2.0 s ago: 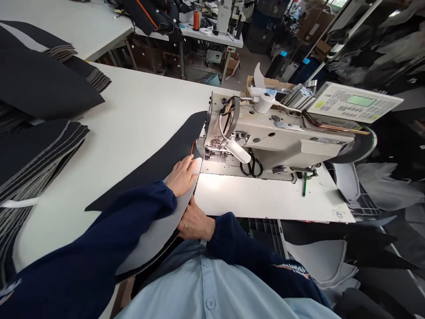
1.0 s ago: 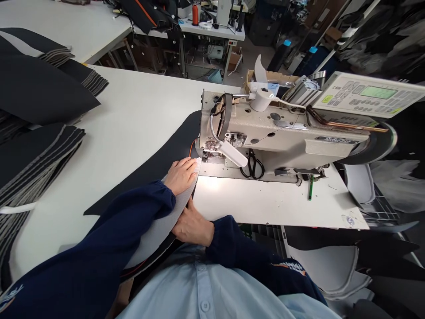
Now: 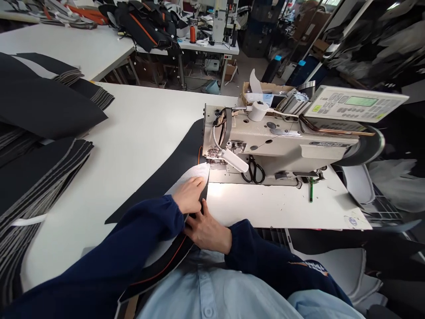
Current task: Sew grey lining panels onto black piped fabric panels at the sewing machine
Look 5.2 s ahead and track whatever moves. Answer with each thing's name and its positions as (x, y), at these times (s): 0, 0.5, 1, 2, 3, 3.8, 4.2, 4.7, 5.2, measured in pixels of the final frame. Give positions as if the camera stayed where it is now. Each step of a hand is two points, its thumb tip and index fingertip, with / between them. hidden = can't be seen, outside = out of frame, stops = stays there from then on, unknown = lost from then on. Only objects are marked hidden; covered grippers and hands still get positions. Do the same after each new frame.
black fabric panel with orange piping: (166, 177) (171, 175) (171, 169) (171, 154) (170, 144) (167, 139) (165, 138) (160, 141) (155, 144)
grey lining panel: (183, 186) (187, 185) (189, 176) (188, 166) (190, 154) (189, 144) (188, 144) (184, 142) (182, 141)
left hand: (197, 199)/(206, 185) (199, 195)/(203, 191) (203, 194)/(206, 188) (200, 183)/(203, 182) (203, 176)/(206, 176) (203, 177)/(204, 179) (200, 179)/(202, 181) (205, 174)/(207, 174) (196, 186)/(204, 178)
right hand: (188, 232)/(183, 228) (192, 237)/(187, 225) (199, 219)/(197, 215) (193, 212)/(192, 205) (189, 203)/(189, 193) (195, 196)/(193, 195) (198, 190)/(195, 186) (201, 188)/(199, 184) (205, 186)/(202, 180)

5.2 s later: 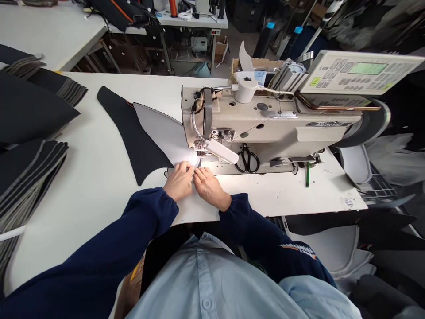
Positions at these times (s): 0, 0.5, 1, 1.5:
left hand: (186, 182)/(194, 173) (189, 175)/(195, 168) (192, 175)/(198, 169) (193, 170)/(199, 162)
right hand: (196, 181)/(193, 175) (199, 177)/(196, 174) (202, 176)/(197, 172) (202, 172)/(198, 168)

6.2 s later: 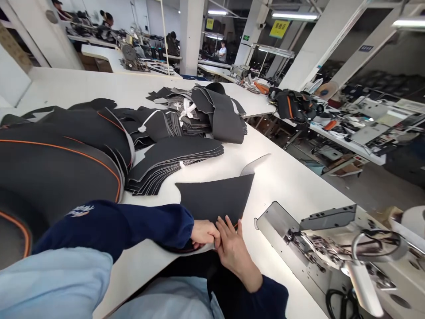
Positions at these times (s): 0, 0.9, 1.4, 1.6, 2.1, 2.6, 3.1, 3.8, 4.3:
black fabric panel with orange piping: (212, 202) (205, 214) (255, 194) (255, 195) (245, 203) (247, 202) (248, 202) (258, 210) (258, 210)
grey lining panel: hidden (198, 146) (211, 224) (214, 235) (217, 247) (218, 247) (219, 246) (234, 257) (232, 260)
left hand: (214, 245)/(220, 253) (196, 140)/(189, 136) (236, 210)/(241, 204) (253, 224)/(262, 214) (258, 233)/(268, 230) (262, 233)/(270, 227) (263, 232)/(270, 228) (280, 244)/(288, 240) (273, 253)/(282, 244)
right hand: (222, 240)/(215, 222) (221, 243)/(213, 230) (226, 254)/(219, 246) (223, 261)/(221, 257) (226, 258)/(223, 252) (225, 257)/(222, 250) (226, 258)/(224, 251) (244, 270)/(240, 264) (244, 272)/(242, 264)

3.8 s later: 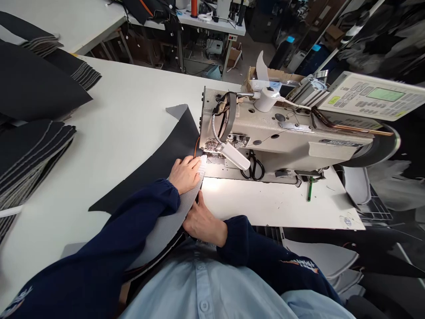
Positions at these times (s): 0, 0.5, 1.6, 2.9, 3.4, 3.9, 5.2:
black fabric panel with orange piping: (163, 166) (161, 167) (164, 157) (164, 141) (163, 134) (161, 129) (148, 132)
grey lining panel: (169, 223) (168, 228) (187, 168) (185, 153) (185, 145) (185, 139) (179, 134)
left hand: (198, 173)/(203, 162) (197, 185)/(202, 169) (199, 187)/(200, 182) (195, 176)/(198, 175) (197, 175)/(198, 176) (194, 175)/(198, 176) (197, 172)/(202, 173)
right hand: (185, 220)/(182, 218) (183, 224)/(181, 218) (195, 211)/(194, 208) (187, 205)/(185, 200) (183, 200)/(184, 194) (184, 196)/(185, 192) (193, 184)/(192, 178)

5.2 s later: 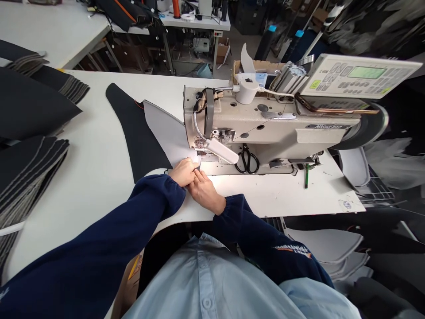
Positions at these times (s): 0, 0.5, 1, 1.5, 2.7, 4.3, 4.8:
left hand: (192, 171)/(197, 171) (181, 176)/(187, 175) (193, 181)/(197, 177) (194, 176)/(197, 175) (196, 162)/(199, 160) outside unknown
right hand: (189, 184)/(188, 178) (177, 190)/(176, 181) unknown

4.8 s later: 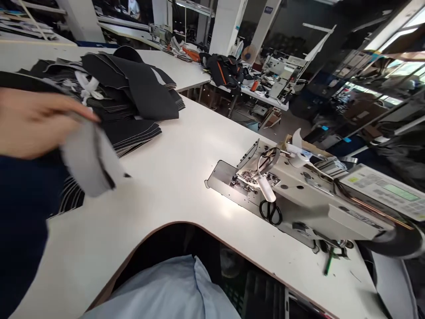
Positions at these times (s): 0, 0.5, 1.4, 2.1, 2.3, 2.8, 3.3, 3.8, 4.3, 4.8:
black fabric panel with orange piping: (67, 186) (173, 165) (190, 196) (197, 175) (198, 173) (200, 173) (204, 173) (202, 176) (207, 172) (210, 167)
grey lining panel: hidden hidden (174, 168) (183, 220) (183, 220) (185, 219) (197, 219) (198, 209) (215, 187) (220, 182)

